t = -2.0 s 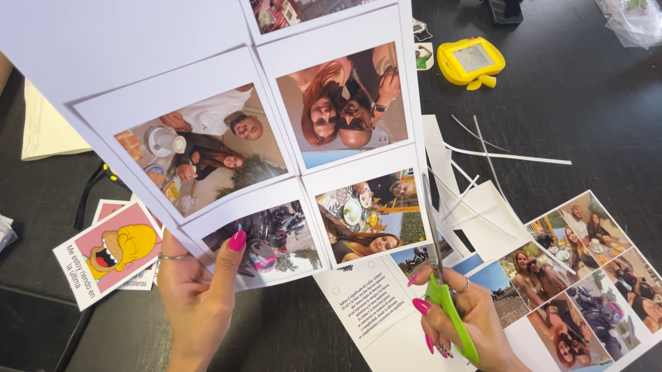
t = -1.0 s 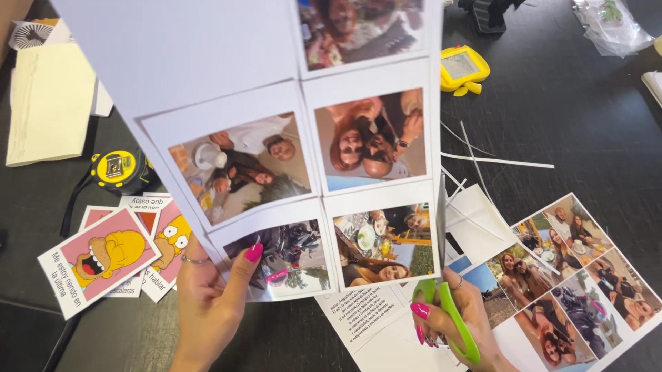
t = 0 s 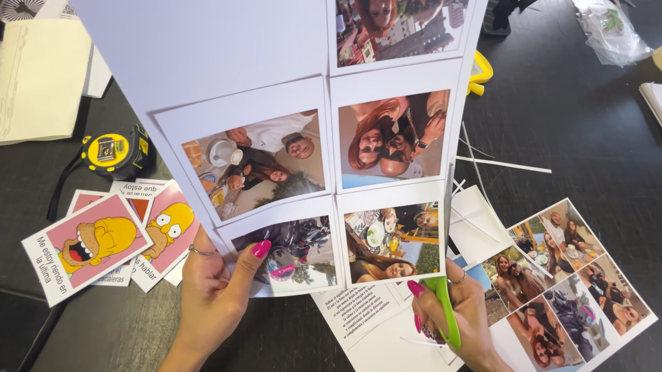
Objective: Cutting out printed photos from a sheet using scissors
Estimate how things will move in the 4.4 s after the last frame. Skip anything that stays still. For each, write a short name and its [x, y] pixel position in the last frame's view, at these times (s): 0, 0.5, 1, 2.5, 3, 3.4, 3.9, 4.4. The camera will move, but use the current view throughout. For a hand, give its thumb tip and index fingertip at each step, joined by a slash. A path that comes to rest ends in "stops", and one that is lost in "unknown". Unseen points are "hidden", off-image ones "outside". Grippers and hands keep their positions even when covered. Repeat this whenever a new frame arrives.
white sheet with five printed photos: [316, 93] [316, 90] [317, 89] [284, 107] [333, 144] [361, 150] [367, 155] [368, 158]
green-handled scissors: [443, 271] [443, 271] [444, 271] [439, 263] [445, 253] [463, 258] [469, 263] [471, 262]
left hand: [264, 248]/[246, 200] [266, 246]/[247, 206] [264, 247]/[245, 200] [239, 226]/[224, 184] [272, 244]/[266, 198] [298, 255]/[292, 207] [297, 259]/[293, 215] [299, 258]/[295, 214]
right hand: [416, 288]/[408, 266] [415, 286]/[410, 257] [414, 287]/[409, 264] [450, 302]/[407, 261] [426, 288]/[416, 243] [429, 279]/[426, 234] [426, 293]/[430, 234] [425, 287]/[431, 237]

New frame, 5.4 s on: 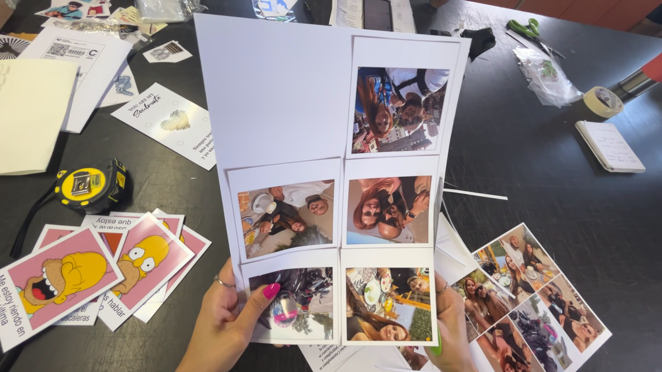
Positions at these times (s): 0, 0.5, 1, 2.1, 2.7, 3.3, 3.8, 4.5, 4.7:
white sheet with five printed photos: [337, 188] [338, 187] [345, 195] [364, 222] [359, 223] [354, 224] [357, 223] [373, 243] [377, 246]
green-handled scissors: [437, 284] [437, 278] [442, 283] [460, 276] [458, 272] [456, 270] [455, 269] [474, 264] [481, 266]
left hand: [275, 287]/[271, 243] [274, 286]/[271, 240] [277, 290]/[271, 246] [292, 306]/[289, 259] [292, 305]/[282, 255] [288, 301]/[279, 254] [292, 301]/[285, 253] [301, 313]/[300, 272] [303, 316]/[305, 275]
right hand: [387, 312]/[396, 273] [390, 307]/[398, 272] [394, 311]/[405, 268] [411, 292]/[425, 252] [413, 290]/[419, 258] [407, 291]/[416, 251] [406, 290]/[415, 251] [431, 282]/[447, 245] [443, 271]/[447, 238]

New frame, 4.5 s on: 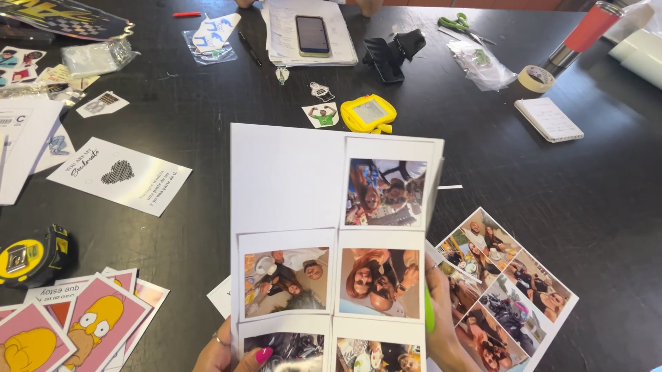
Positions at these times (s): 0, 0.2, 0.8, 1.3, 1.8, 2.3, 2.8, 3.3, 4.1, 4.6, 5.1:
white sheet with five printed photos: [333, 260] [337, 263] [337, 264] [337, 263] [336, 263] [336, 264] [335, 264] [341, 269] [309, 339] [245, 350] [239, 265]
green-handled scissors: [428, 263] [432, 265] [431, 268] [430, 267] [429, 265] [428, 267] [427, 267] [433, 263] [428, 250] [412, 258] [417, 254]
left hand: [268, 348]/[265, 305] [270, 351]/[270, 307] [269, 351]/[267, 308] [269, 351]/[265, 307] [271, 351]/[268, 307] [271, 351]/[268, 309] [272, 350]/[272, 307] [274, 352]/[274, 309] outside/[191, 336] [112, 322]/[160, 289] outside/[271, 333]
right hand: [389, 291]/[403, 249] [397, 277]/[400, 242] [391, 279]/[397, 245] [392, 280]/[396, 246] [388, 282]/[394, 244] [390, 281]/[393, 251] [388, 280]/[388, 259] [399, 280]/[398, 243] [427, 275]/[400, 246] [382, 284]/[383, 250] [376, 272]/[392, 237]

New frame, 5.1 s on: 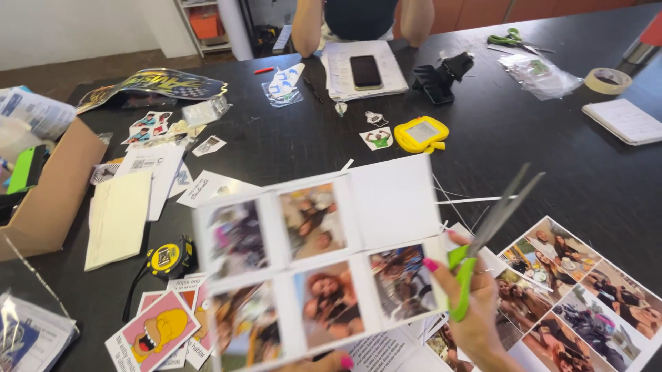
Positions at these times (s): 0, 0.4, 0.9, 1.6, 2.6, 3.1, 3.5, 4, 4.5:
white sheet with five printed photos: [316, 263] [282, 288] [189, 290] [186, 295] [187, 291] stops
green-handled scissors: [471, 253] [419, 272] [403, 280] [376, 329] stops
left hand: [346, 358]/[342, 326] [357, 311]/[353, 290] [299, 290]/[310, 291] [291, 292]/[323, 283] [292, 294]/[323, 280] [294, 295]/[324, 281] [293, 296]/[330, 290] [293, 296]/[328, 287] [291, 294]/[324, 288]
right hand: [433, 270]/[446, 239] [387, 287]/[405, 256] [380, 300]/[378, 282] [361, 364]/[356, 335] [358, 361]/[353, 339] [358, 363]/[353, 342] [359, 363]/[355, 344] [357, 362]/[354, 344] [361, 362]/[359, 346]

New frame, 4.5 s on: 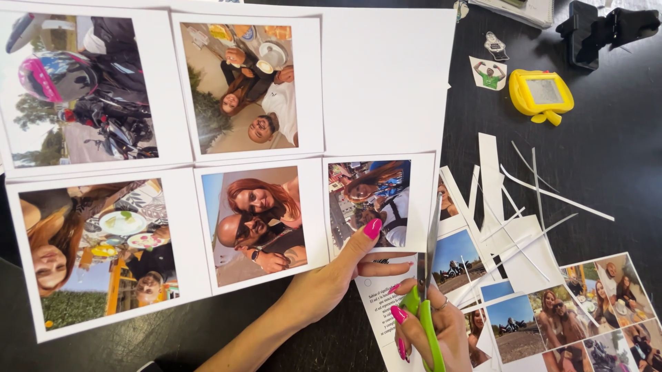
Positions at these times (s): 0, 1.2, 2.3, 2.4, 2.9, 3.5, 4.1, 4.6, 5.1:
white sheet with five printed photos: [238, 160] [241, 158] [306, 165] [306, 168] [309, 170] [305, 170] [310, 164] outside outside
green-handled scissors: [424, 289] [424, 285] [463, 272] [464, 272] [469, 272] [465, 274] [461, 272] [438, 276] [436, 264]
left hand: [375, 224]/[401, 227] [374, 222]/[408, 234] [394, 247]/[411, 267] [396, 247]/[406, 268] [395, 245]/[405, 267] [395, 246]/[409, 266] [394, 246]/[413, 264] [315, 134]/[294, 96] [287, 95]/outside
right hand: [397, 314]/[395, 295] [392, 310]/[395, 301] [427, 285]/[428, 261] [426, 285]/[430, 261] [431, 282]/[430, 266] [429, 281]/[428, 264] [428, 284]/[429, 273] [413, 299]/[409, 282] [413, 303]/[401, 277]

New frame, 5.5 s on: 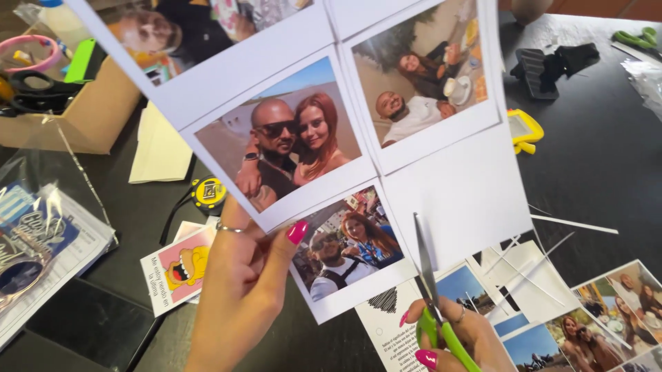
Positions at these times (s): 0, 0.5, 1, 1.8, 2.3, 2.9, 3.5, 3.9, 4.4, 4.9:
white sheet with five printed photos: [350, 93] [345, 90] [346, 91] [345, 91] [349, 93] [351, 94] [352, 94] [353, 94] [355, 94] [416, 127]
green-handled scissors: [434, 312] [432, 314] [431, 315] [430, 315] [430, 314] [432, 311] [433, 309] [434, 309] [434, 306] [452, 303]
left hand: [300, 223]/[292, 171] [300, 226]/[287, 174] [299, 229]/[284, 176] [300, 225]/[289, 174] [297, 224]/[271, 157] [296, 225]/[288, 171] [295, 224]/[289, 169] [298, 226]/[291, 172] [296, 225]/[290, 170] [344, 242]/[337, 177]
right hand: [412, 345]/[405, 323] [413, 349]/[405, 325] [415, 348]/[405, 325] [412, 347]/[403, 325] [420, 345]/[406, 325] [417, 339]/[408, 326] [420, 339]/[410, 327] [419, 340]/[411, 329] [420, 340]/[411, 328] [424, 327]/[419, 297]

